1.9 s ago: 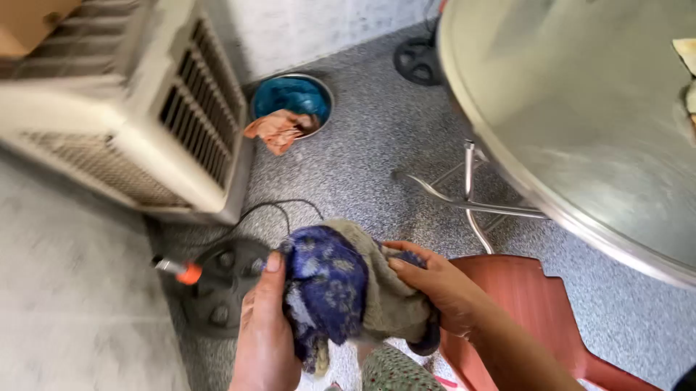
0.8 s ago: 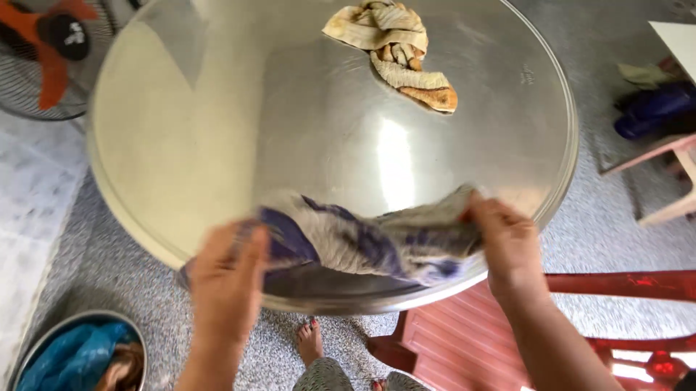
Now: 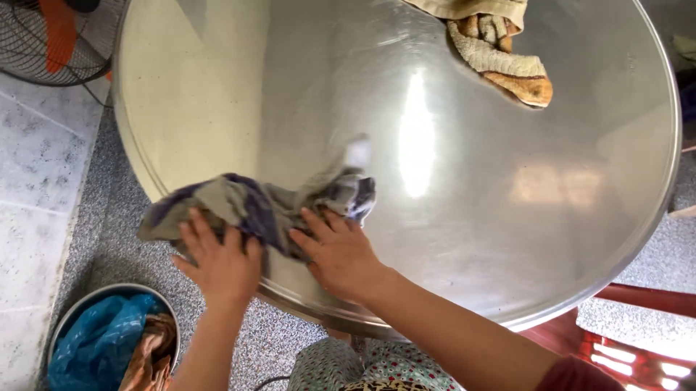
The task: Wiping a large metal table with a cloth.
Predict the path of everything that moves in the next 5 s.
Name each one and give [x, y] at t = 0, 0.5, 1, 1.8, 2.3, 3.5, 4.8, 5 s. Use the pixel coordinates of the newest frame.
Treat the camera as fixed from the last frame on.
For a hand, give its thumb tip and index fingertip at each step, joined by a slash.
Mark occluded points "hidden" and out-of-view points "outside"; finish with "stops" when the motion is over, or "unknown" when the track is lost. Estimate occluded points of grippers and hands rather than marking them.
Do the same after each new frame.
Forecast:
blue and grey towel: [272, 212] [416, 175] [467, 252] [351, 182] [169, 100] [359, 261] [180, 28] [208, 7]
left hand: [253, 240]/[236, 221] [408, 214]/[400, 199] [445, 321]/[446, 304] [328, 239]/[338, 198] [178, 153]/[161, 116] [323, 318]/[347, 282] [170, 49]/[158, 22] [184, 17]/outside
right hand: [313, 267]/[295, 231] [473, 223]/[487, 195] [496, 221]/[522, 204] [381, 187]/[406, 167] [194, 112]/[195, 88] [373, 305]/[401, 287] [180, 48]/[191, 19] [215, 26]/outside

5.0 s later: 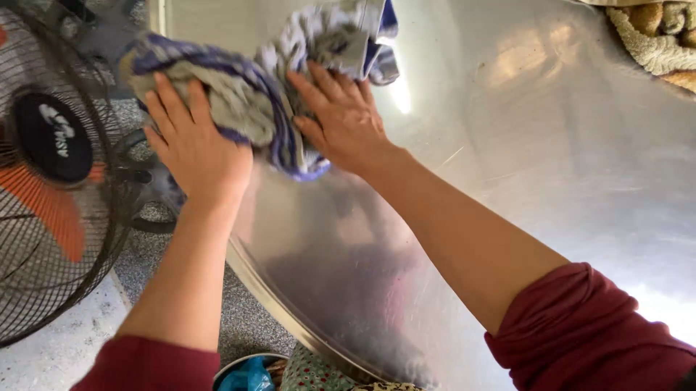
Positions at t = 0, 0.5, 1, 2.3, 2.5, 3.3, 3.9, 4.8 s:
blue and grey towel: [272, 92] [485, 127] [464, 275] [557, 328] [502, 305] [484, 192] [554, 324] [487, 297]
left hand: [240, 118]/[192, 81] [466, 171]/[494, 130] [434, 319]/[455, 291] [520, 390]/[546, 363] [472, 366]/[491, 339] [466, 224]/[466, 171] outside/[545, 363] [469, 375]/[491, 336]
right hand: [300, 121]/[293, 72] [528, 187]/[552, 149] [489, 326]/[507, 299] [561, 383]/[599, 354] [500, 364]/[541, 320] [534, 235]/[551, 211] [605, 358]/[613, 353] [527, 362]/[555, 326]

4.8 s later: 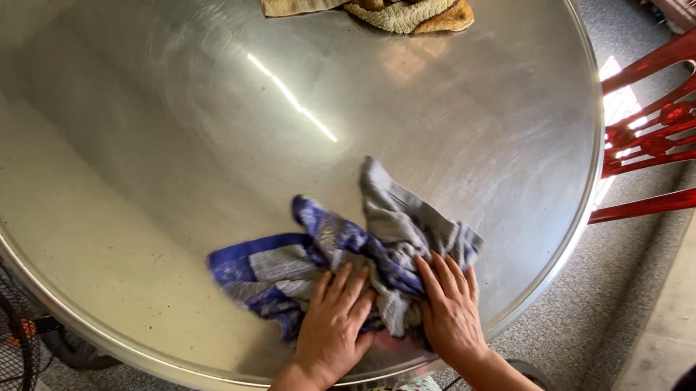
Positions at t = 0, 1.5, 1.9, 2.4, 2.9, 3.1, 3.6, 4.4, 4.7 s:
blue and grey towel: [359, 261] [450, 151] [456, 240] [321, 289] [175, 199] [188, 193] [307, 201] [496, 259] [550, 312]
left hand: [371, 336]/[371, 291] [450, 202]/[450, 163] [459, 314]/[456, 273] [342, 368]/[325, 325] [208, 253]/[174, 206] [212, 241]/[179, 198] [324, 261]/[307, 217] [497, 309]/[514, 277] [563, 318]/[563, 298]
right hand: [421, 299]/[421, 256] [479, 193]/[502, 165] [494, 289]/[502, 256] [365, 339]/[359, 300] [223, 226]/[222, 190] [235, 231]/[242, 187] [351, 260]/[365, 219] [544, 314]/[552, 285] [601, 342]/[596, 331]

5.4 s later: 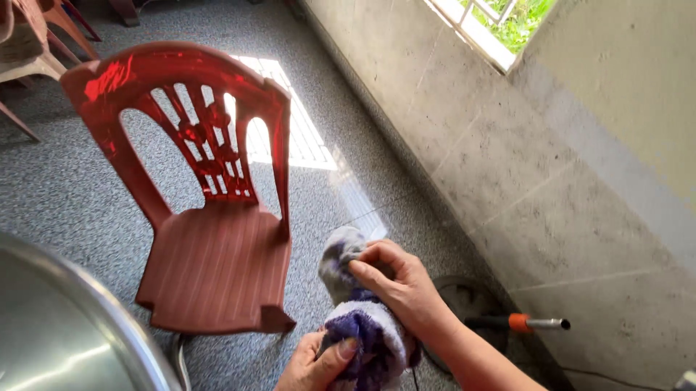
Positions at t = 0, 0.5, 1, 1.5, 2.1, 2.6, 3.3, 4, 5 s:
blue and grey towel: [361, 317] [382, 212] [368, 69] outside outside outside outside outside outside
left hand: [343, 339]/[375, 333] [336, 156]/[375, 180] [321, 21]/[346, 40] outside [201, 37]/[154, 42] outside outside outside outside
right hand: [356, 262]/[358, 264] [378, 222]/[367, 224] [386, 99]/[365, 112] [297, 9]/[293, 32] outside outside outside outside outside

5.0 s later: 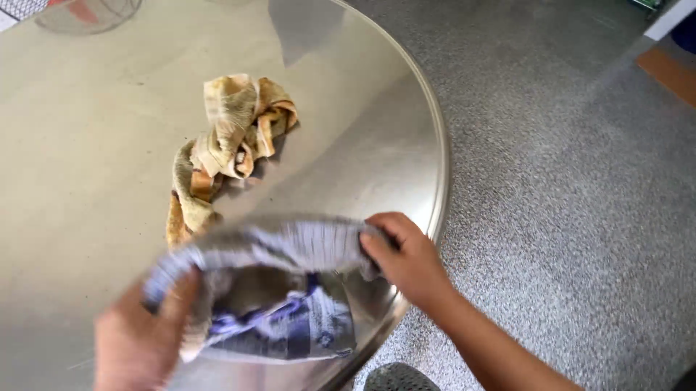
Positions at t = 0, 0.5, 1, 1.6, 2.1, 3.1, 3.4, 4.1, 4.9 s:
blue and grey towel: [272, 280] [293, 263] [370, 114] [299, 222] [283, 305] [378, 100] [377, 98] [237, 299] [440, 160]
left hand: [192, 280]/[176, 277] [311, 310]/[291, 272] [374, 150]/[370, 122] [320, 267]/[299, 238] [304, 373]/[290, 336] [419, 139]/[405, 105] [400, 141]/[396, 110] [264, 320]/[214, 323] [451, 190]/[441, 162]
right hand: [367, 236]/[362, 232] [332, 293]/[308, 263] [395, 130]/[388, 105] [334, 233]/[322, 204] [319, 305]/[297, 277] [402, 98]/[385, 79] [395, 103]/[385, 78] [325, 307]/[292, 292] [475, 177]/[472, 163]

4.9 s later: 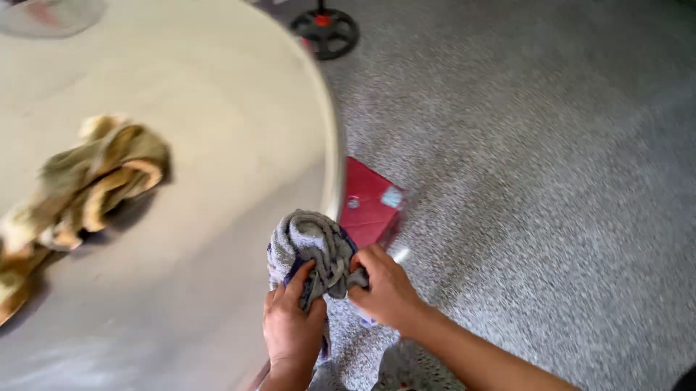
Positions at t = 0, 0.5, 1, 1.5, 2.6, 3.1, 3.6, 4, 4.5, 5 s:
blue and grey towel: [312, 258] [459, 235] [356, 129] [282, 148] [217, 50] [281, 108] [228, 49] [164, 19] [83, 119] [84, 28]
left hand: [317, 301]/[311, 262] [436, 233]/[427, 229] [334, 144]/[323, 148] [323, 180]/[293, 159] [261, 70]/[244, 62] [332, 103]/[320, 114] [280, 31]/[265, 38] [217, 10]/[202, 16] [112, 105]/[82, 114] [90, 40]/[84, 42]
right hand: [355, 287]/[357, 266] [497, 204]/[486, 206] [424, 115]/[411, 116] [331, 166]/[301, 153] [260, 62]/[230, 52] [325, 106]/[297, 108] [236, 32]/[225, 28] [177, 23]/[162, 7] [79, 107]/[75, 115] unknown

